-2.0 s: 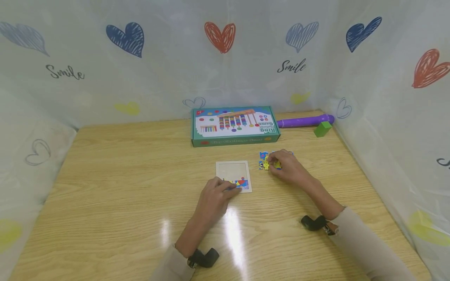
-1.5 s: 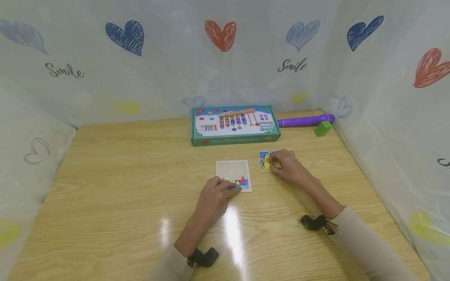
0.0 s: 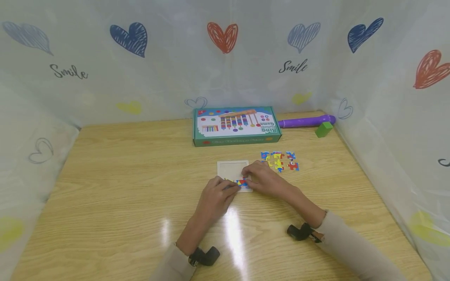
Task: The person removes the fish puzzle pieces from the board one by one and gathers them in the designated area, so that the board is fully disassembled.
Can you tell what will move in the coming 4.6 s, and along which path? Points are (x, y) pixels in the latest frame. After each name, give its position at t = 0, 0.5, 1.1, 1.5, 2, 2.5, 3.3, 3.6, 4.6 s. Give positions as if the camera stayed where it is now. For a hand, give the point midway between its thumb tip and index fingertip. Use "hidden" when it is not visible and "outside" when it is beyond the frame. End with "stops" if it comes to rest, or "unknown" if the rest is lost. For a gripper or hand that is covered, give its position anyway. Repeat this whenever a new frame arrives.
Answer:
red and blue corner puzzle piece: (244, 183) (244, 184) (244, 183) (245, 183) (245, 182) (245, 183) (246, 181) (251, 178) (270, 177)
right hand: (244, 181) (243, 180) (244, 178) (247, 185) (246, 184) (245, 185) (247, 183) (252, 181) (271, 178)

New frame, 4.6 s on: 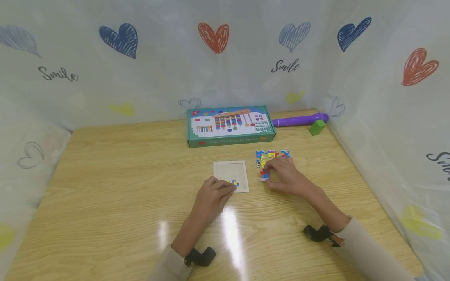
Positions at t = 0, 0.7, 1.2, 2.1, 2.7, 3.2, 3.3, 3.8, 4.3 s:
red and blue corner puzzle piece: (264, 176) (275, 176) (281, 175) (289, 175) stops
left hand: (231, 192) (232, 192) (232, 192) (232, 192) (232, 193) (231, 194) (231, 194) (230, 195) (220, 191)
right hand: (265, 177) (276, 177) (284, 176) (291, 177) (292, 176) (279, 175) (274, 177) (249, 183) (239, 185)

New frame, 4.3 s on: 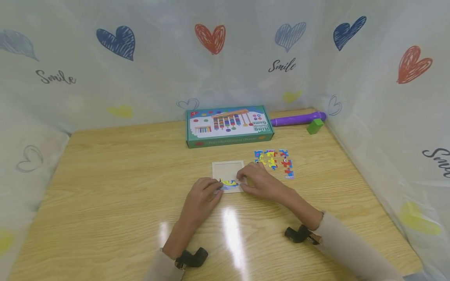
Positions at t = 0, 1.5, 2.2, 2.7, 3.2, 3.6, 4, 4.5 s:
yellow and blue edge puzzle piece: (231, 185) (230, 185) (236, 182) (246, 181) (254, 179) (260, 177) (266, 176) (270, 175)
right hand: (238, 184) (236, 184) (242, 182) (252, 181) (260, 180) (267, 178) (272, 177) (276, 176)

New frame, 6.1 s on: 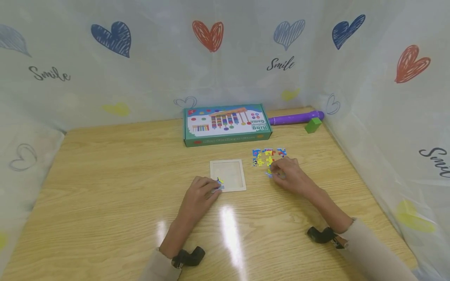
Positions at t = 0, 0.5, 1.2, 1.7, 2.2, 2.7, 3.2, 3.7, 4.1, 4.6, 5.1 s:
light blue corner puzzle piece with pink spot: (220, 184) (220, 184) (220, 184) (220, 184) (218, 186) (218, 186) (221, 184) (227, 183) (233, 181) (237, 181) (240, 180)
right hand: (272, 174) (256, 177) (233, 183) (224, 182) (220, 182) (220, 182) (223, 181) (230, 180) (235, 179) (239, 177) (242, 177)

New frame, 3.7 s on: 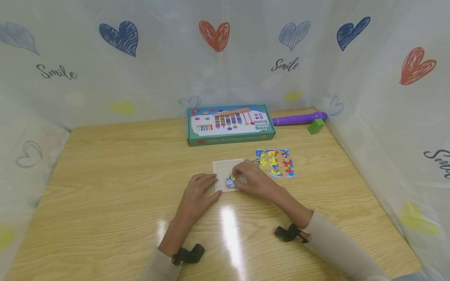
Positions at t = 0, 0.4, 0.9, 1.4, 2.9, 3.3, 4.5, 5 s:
light blue corner puzzle piece with pink spot: (231, 183) (236, 181) (241, 180) (243, 180) (254, 176) (257, 175) (260, 174) (261, 173)
right hand: (233, 180) (239, 179) (243, 177) (246, 177) (257, 173) (260, 173) (264, 172) (264, 171)

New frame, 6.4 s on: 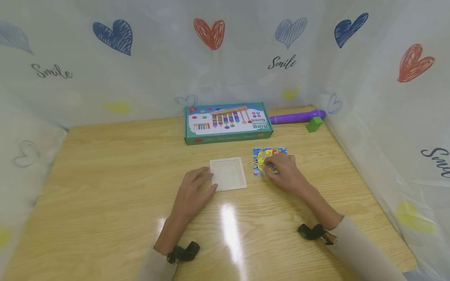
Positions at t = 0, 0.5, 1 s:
left hand: (210, 183) (175, 181) unknown
right hand: (264, 168) (286, 168) unknown

